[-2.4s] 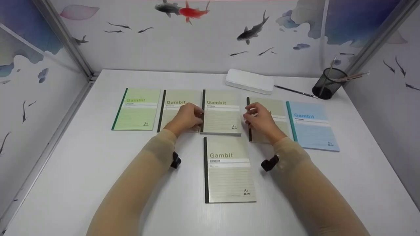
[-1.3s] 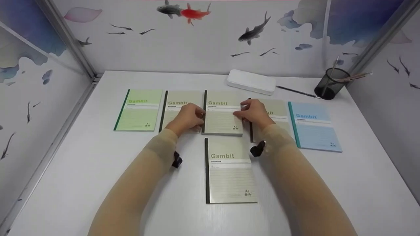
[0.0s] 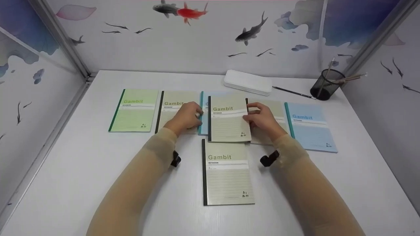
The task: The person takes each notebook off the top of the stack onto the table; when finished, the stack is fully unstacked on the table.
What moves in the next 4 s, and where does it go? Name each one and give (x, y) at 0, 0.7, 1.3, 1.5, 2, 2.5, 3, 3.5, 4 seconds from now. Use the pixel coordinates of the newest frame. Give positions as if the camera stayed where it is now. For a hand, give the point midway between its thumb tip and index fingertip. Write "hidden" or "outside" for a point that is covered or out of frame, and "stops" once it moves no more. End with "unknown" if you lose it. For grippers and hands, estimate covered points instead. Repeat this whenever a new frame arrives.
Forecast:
beige Gambit notebook: (229, 118) (236, 126) (250, 138) (260, 143) (273, 159) (282, 173) (280, 179) (277, 182) (278, 182)
right hand: (247, 112) (256, 119) (271, 130) (280, 135) (292, 148) (300, 161) (298, 170) (297, 176) (299, 177)

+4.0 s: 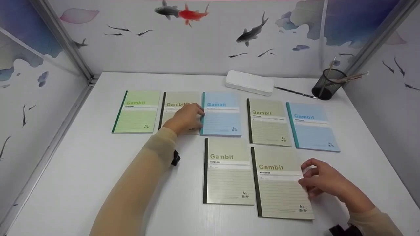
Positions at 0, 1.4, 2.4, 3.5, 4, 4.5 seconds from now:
left hand: (207, 121) (206, 121) (207, 118) (207, 106) (206, 111) (201, 109)
right hand: (301, 176) (245, 162) (245, 120) (242, 117) stops

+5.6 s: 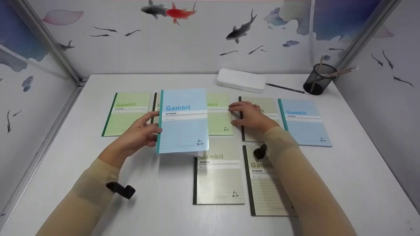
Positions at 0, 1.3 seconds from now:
blue Gambit notebook: (184, 121) (166, 169)
left hand: (166, 123) (150, 170)

